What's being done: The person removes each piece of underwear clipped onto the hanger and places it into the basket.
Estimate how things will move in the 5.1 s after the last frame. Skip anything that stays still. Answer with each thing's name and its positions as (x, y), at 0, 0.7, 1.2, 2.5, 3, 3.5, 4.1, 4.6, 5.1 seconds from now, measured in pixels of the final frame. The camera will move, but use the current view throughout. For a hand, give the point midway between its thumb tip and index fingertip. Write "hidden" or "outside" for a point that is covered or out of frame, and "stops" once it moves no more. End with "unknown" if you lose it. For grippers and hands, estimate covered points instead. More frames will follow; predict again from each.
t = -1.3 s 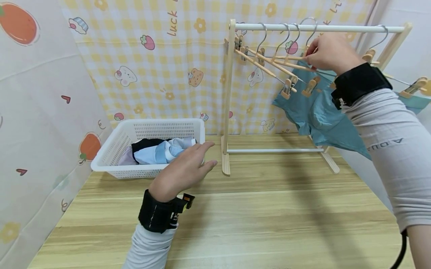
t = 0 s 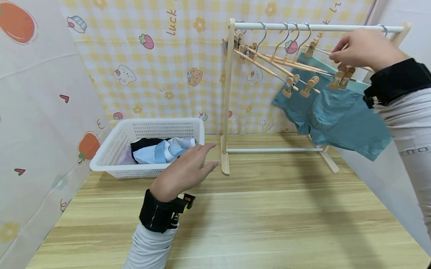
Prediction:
wooden clip hanger: (358, 64) (362, 64) (358, 64) (365, 57) (355, 78) (328, 104) (295, 125) (272, 138) (255, 147)
teal boxer briefs: (335, 111) (335, 111) (335, 111) (341, 113) (332, 123) (311, 142) (289, 154) (273, 163) (256, 173)
left hand: (214, 153) (215, 154) (216, 155) (217, 155) (217, 155) (216, 156) (215, 153) (208, 145) (203, 133)
right hand: (334, 55) (373, 58) (358, 66) (366, 59) (355, 80) (324, 105) (291, 126) (270, 142) (253, 150)

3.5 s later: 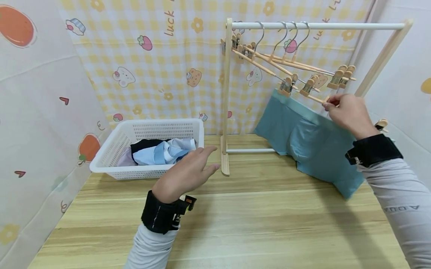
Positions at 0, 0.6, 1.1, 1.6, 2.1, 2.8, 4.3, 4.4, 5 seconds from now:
wooden clip hanger: (327, 103) (294, 125) (271, 138) (253, 147) (242, 140) (243, 141) stops
teal boxer briefs: (310, 141) (289, 154) (273, 164) (256, 173) (238, 171) (236, 171) (237, 171) (236, 171) (247, 187)
left hand: (216, 156) (214, 154) (207, 145) (202, 134) (192, 130) (190, 134) (188, 140) stops
right hand: (323, 104) (291, 126) (269, 142) (252, 150) (241, 143) stops

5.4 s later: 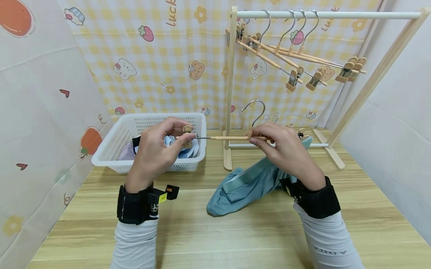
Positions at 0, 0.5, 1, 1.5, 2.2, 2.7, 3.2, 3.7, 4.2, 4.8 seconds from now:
wooden clip hanger: (250, 137) (249, 138) (243, 141) (235, 146) (233, 148) (225, 144) (215, 139) (206, 136) stops
teal boxer briefs: (251, 184) (251, 184) (249, 185) (247, 186) (247, 186) (251, 184) (255, 175) (254, 174) (252, 174) (255, 178)
left hand: (188, 134) (191, 126) (217, 136) (227, 147) (227, 150) (220, 146) (210, 142) (201, 138) stops
right hand: (248, 140) (247, 141) (240, 144) (234, 149) (232, 150) (242, 142) (274, 118) (268, 124) (268, 126) (271, 128)

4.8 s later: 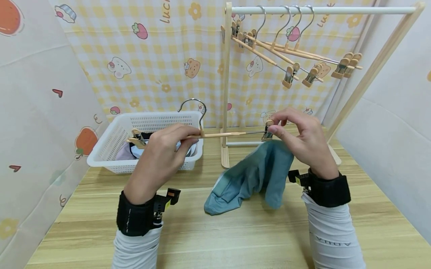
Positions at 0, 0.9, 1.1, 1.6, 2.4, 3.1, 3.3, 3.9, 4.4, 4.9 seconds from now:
wooden clip hanger: (202, 135) (202, 136) (203, 136) (212, 140) (226, 147) (230, 147) (235, 142) (250, 132) stops
teal boxer briefs: (252, 177) (246, 191) stops
left hand: (197, 138) (198, 138) (199, 138) (207, 142) (221, 148) (224, 148) (225, 143) (249, 164) (264, 178) (255, 184)
right hand: (268, 125) (267, 127) (267, 127) (254, 129) (226, 149) (230, 147) (235, 144) (249, 132) stops

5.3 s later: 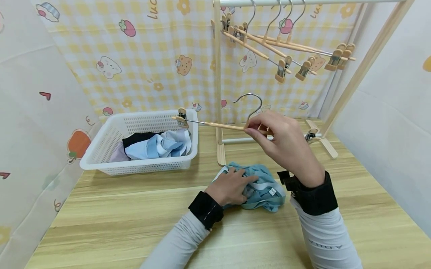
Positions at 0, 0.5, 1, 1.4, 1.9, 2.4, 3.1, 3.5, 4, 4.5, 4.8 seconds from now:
wooden clip hanger: (246, 129) (247, 129) (248, 129) (248, 129) (250, 127) (251, 127) (249, 128) (249, 129) (250, 128) (254, 125) (262, 122)
teal boxer briefs: (255, 188) (251, 194) (249, 196) (242, 186) (233, 155) (181, 131) (158, 133) (150, 138) stops
left hand: (250, 188) (242, 189) (240, 186) (236, 168) (221, 142) (164, 118) (133, 119) (135, 118) (151, 114) (183, 124) (193, 130)
right hand: (245, 130) (245, 131) (246, 131) (246, 130) (248, 129) (248, 129) (247, 130) (248, 130) (249, 130) (253, 127) (261, 123)

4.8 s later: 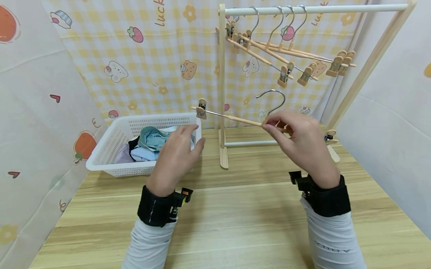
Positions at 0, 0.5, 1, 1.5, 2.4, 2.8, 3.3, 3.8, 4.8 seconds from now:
wooden clip hanger: (265, 125) (282, 117) (321, 90) (368, 57) (368, 45) (354, 36) (333, 36) (326, 45) (311, 50)
left hand: (198, 132) (200, 134) (202, 135) (205, 137) stops
right hand: (264, 126) (282, 116) (322, 88) (371, 49) (375, 39) (357, 33) (334, 33) (327, 40) (325, 44)

